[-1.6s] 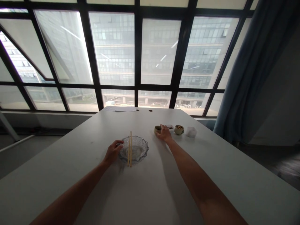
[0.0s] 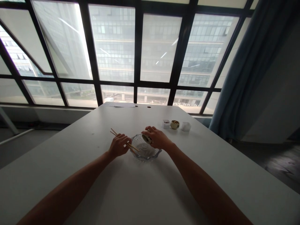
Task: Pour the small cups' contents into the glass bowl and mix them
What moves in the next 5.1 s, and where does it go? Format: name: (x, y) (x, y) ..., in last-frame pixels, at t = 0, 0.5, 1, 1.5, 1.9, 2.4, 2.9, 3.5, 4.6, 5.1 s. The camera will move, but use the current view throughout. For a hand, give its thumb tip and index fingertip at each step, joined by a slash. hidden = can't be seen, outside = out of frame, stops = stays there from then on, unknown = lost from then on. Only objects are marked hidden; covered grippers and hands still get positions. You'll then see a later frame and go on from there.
green ceramic cup: (147, 137) (142, 134) (146, 131) (147, 131) (146, 134) (142, 134) (142, 133) (150, 131) (177, 134) (176, 134)
right hand: (151, 142)/(141, 133) (147, 137)/(135, 136) (152, 136)/(140, 132) (146, 139)/(146, 123) (152, 138)/(140, 132) (149, 139)/(137, 133) (150, 139)/(137, 133) (151, 136)/(147, 124) (173, 132)/(180, 129) (161, 123)/(165, 120)

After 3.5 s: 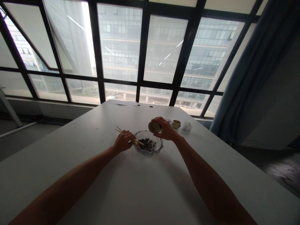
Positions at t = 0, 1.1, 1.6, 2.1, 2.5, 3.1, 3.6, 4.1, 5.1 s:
green ceramic cup: (155, 127) (179, 133) stops
small translucent plastic cup: (169, 122) (169, 122) (167, 122) (160, 127) (150, 132) (150, 129) (153, 129) (151, 137) (160, 131)
right hand: (155, 134)/(151, 121) (175, 132)/(182, 129) (163, 123)/(168, 119) (158, 128)/(161, 123) (155, 138)/(148, 127) (152, 135)/(145, 133) (155, 136)/(146, 133) (154, 140)/(146, 131) (169, 123)/(174, 118)

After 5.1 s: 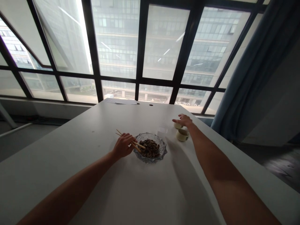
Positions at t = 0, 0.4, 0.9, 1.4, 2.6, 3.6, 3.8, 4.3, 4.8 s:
green ceramic cup: (178, 125) (179, 125) (168, 119) (154, 139) (154, 122) (146, 128) stops
small translucent plastic cup: (191, 127) (191, 127) (191, 127) (191, 127) (191, 127) (191, 127) (191, 127) (179, 118) (156, 137)
right hand: (171, 123)/(177, 118) (175, 127)/(180, 124) (163, 125)/(168, 115) (159, 144)/(149, 133) (149, 130)/(154, 116) (185, 118)/(197, 118) (186, 126)/(194, 123) (176, 118)/(179, 116) (158, 142)/(150, 135)

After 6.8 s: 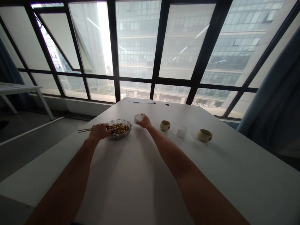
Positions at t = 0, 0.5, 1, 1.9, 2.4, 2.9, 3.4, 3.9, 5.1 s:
pair of wooden chopsticks: (96, 129) (92, 131) (96, 131) (101, 130) (100, 129) (99, 131) (100, 131) (100, 131) (114, 125)
green ceramic cup: (204, 136) (204, 136) (204, 136) (204, 136) (204, 136) (201, 135) (149, 126) (139, 123) (137, 121)
green ceramic cup: (165, 126) (165, 126) (165, 126) (140, 118) (138, 117) stops
small translucent plastic cup: (139, 119) (131, 119) stops
left hand: (110, 129)/(108, 130) (106, 127)/(101, 124) (110, 129)/(106, 126) (112, 128)/(109, 126) (111, 128)/(109, 125) (112, 129)/(109, 126) (112, 129)/(109, 126) (112, 128)/(109, 126) (128, 124)/(125, 122)
right hand: (137, 122)/(139, 113) (139, 118)/(143, 110) (166, 127)/(171, 122) (136, 121)/(139, 115) (141, 115)/(144, 110) (195, 135)/(202, 128) (145, 130)/(150, 121) (137, 128)/(143, 115) (152, 138)/(156, 125)

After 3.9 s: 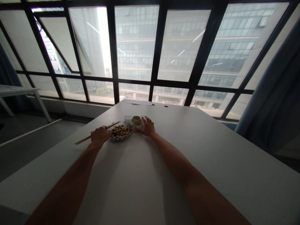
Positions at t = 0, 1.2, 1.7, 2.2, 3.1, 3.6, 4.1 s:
glass bowl: (121, 132) (121, 132) (121, 132) (121, 132) (121, 132) (141, 137) (163, 142)
pair of wooden chopsticks: (98, 133) (112, 127) (115, 129) (115, 131) (116, 130) (137, 134) (160, 140)
left hand: (110, 131)/(107, 128) (127, 126)/(124, 124) (130, 128)/(128, 126) (129, 130)/(127, 129) (121, 124)/(117, 124) unknown
right hand: (135, 130)/(141, 117) (151, 140)/(154, 127) (179, 160)/(179, 145) (180, 159)/(180, 146) (183, 160)/(182, 148) (182, 159)/(181, 147) (186, 151)/(186, 139)

